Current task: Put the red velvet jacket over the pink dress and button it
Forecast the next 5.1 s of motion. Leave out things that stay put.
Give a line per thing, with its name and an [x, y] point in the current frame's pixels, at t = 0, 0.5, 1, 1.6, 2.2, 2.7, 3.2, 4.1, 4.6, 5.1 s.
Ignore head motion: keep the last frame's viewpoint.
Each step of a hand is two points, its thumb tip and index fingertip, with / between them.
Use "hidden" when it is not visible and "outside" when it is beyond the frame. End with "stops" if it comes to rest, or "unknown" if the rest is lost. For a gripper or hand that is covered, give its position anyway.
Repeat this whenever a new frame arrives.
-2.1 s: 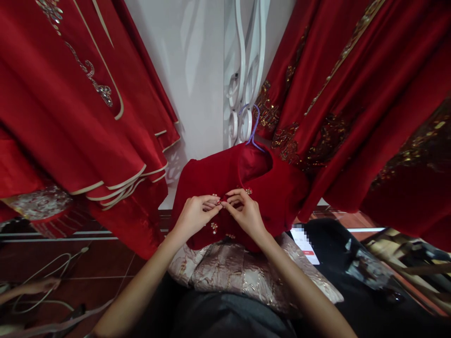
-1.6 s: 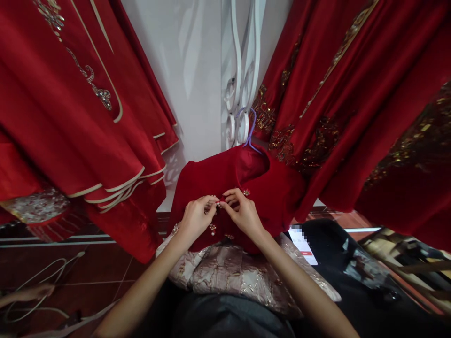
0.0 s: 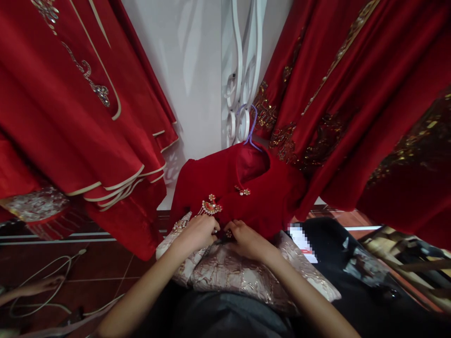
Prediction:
left hand: [214, 236]/[221, 234] [214, 225]/[220, 223] [217, 226]/[221, 225] [210, 221]/[214, 215] [217, 231]/[218, 225] [218, 225]/[220, 225] [222, 224]/[218, 222] [216, 208]/[220, 206] stops
right hand: [231, 243]/[225, 232] [230, 221]/[227, 214] [226, 225]/[222, 217] [231, 220]/[228, 213] [232, 231]/[232, 221] [227, 230]/[228, 224] [233, 235]/[231, 228] [245, 248]/[242, 243] stops

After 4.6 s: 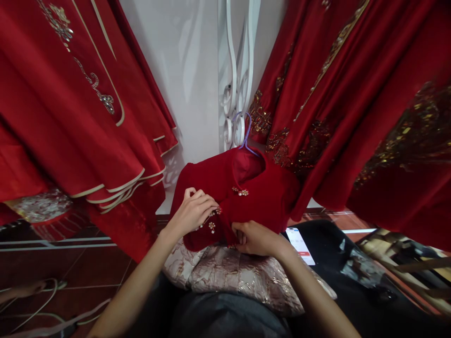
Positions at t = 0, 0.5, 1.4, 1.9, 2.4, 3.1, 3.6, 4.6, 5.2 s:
red velvet jacket: [233, 197] [232, 197] [234, 199] [234, 201] [234, 201] [239, 172] [196, 212] stops
pink brocade dress: [234, 271] [234, 271] [234, 271] [234, 271] [234, 271] [234, 271] [241, 246] [243, 251] [250, 257]
left hand: [216, 208]/[218, 208] [214, 207]/[217, 208] [241, 193]/[237, 190] [241, 194]/[247, 195] [238, 180]/[224, 158] [193, 157]/[192, 155] [184, 173]/[190, 166] [186, 196]/[184, 200] [254, 212]/[251, 210]
right hand: [241, 247]/[237, 242] [238, 248]/[236, 242] [254, 222]/[253, 221] [254, 223]/[252, 221] [242, 191]/[249, 168] [271, 162]/[276, 167] [287, 167]/[287, 175] [309, 193]/[306, 195] [306, 191]/[305, 191]

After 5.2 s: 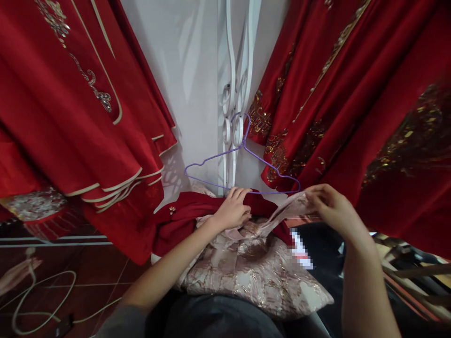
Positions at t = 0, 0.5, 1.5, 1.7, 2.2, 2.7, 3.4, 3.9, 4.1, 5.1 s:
red velvet jacket: [194, 211] [194, 211] [194, 211] [194, 211] [194, 211] [194, 211] [194, 211] [194, 211] [194, 211] [220, 184]
pink brocade dress: [247, 259] [248, 261] [248, 262] [248, 258] [243, 252] [236, 251] stops
left hand: [252, 214]/[249, 212] [254, 219]/[252, 218] [255, 217]/[252, 217] [258, 211]/[256, 211] [221, 182]/[222, 184] [174, 179]/[174, 181] [177, 177]/[177, 180] [208, 160]/[208, 161] [216, 162]/[219, 161] [204, 149]/[206, 150]
right hand: [305, 194]/[304, 193] [318, 194]/[317, 193] [309, 183]/[308, 181] [284, 169]/[282, 168] [275, 165]/[274, 169] [276, 164]/[276, 168] [276, 165]/[276, 168] [274, 166]/[275, 171] [275, 166]/[276, 171] [275, 163]/[278, 173]

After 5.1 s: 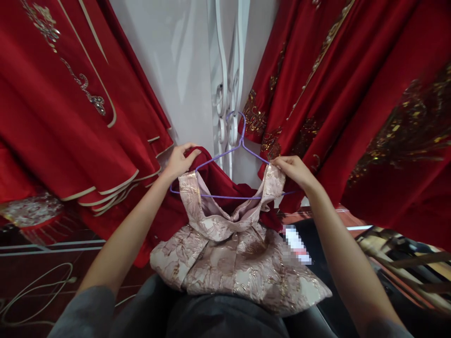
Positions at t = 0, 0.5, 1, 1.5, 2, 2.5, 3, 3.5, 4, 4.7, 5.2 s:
red velvet jacket: [215, 183] [218, 175] [229, 170] [226, 176] [231, 180] [233, 180] [237, 180] [230, 176] [229, 192] [230, 195] [230, 196]
pink brocade dress: [233, 249] [232, 273] stops
left hand: [199, 150]/[201, 151] [212, 142]/[214, 140] [202, 146]/[202, 141] [179, 161]/[188, 156] [175, 161]/[184, 159] [179, 161]/[184, 159] [175, 178]/[174, 173] [200, 182]/[202, 183] [230, 197]/[225, 188] [230, 202]/[233, 197] [236, 199]/[235, 199]
right hand: [270, 161]/[273, 171] [247, 154]/[249, 163] [260, 157]/[261, 152] [281, 167]/[274, 157] [311, 175]/[301, 166] [320, 168]/[320, 162] unknown

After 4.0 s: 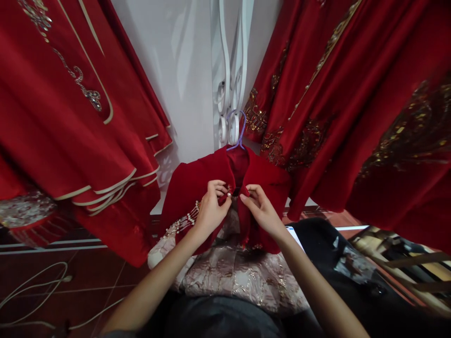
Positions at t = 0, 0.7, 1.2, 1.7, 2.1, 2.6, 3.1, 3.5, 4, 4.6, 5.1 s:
left hand: [230, 197]/[225, 188] [231, 202]/[234, 197] [237, 200]/[236, 199] [237, 200]/[236, 201] [236, 200]/[234, 202] [238, 202]/[241, 198] [233, 199]/[238, 195] [236, 218]/[238, 208] [216, 217]/[216, 215] [208, 211]/[204, 206] [206, 205]/[205, 201]
right hand: [242, 196]/[245, 191] [242, 199]/[242, 194] [246, 197]/[244, 192] [244, 200]/[244, 190] [242, 201]/[241, 191] [236, 215]/[241, 186] [267, 200]/[265, 183] [238, 217]/[231, 210] [225, 225]/[227, 221] [217, 221]/[224, 218] [207, 206]/[209, 203]

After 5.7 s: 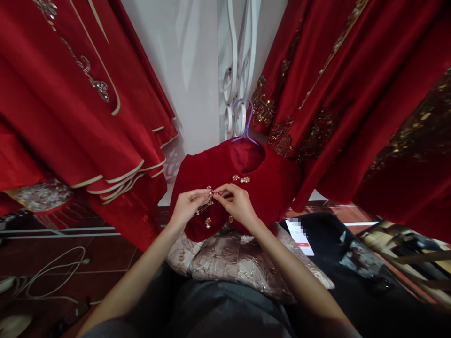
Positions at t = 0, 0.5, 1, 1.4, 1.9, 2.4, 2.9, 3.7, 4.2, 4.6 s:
left hand: [211, 196]/[211, 191] [214, 198]/[212, 193] [214, 198]/[213, 193] [212, 201]/[211, 196] [212, 230]/[211, 223] [212, 225]/[214, 225] [209, 224]/[214, 227] [211, 223]/[212, 223] stops
right hand: [216, 196]/[214, 194] [217, 194]/[215, 192] [217, 196]/[215, 194] [224, 198]/[219, 192] [230, 229]/[232, 220] [232, 223]/[230, 214] [223, 231]/[221, 222] [220, 223]/[215, 216] stops

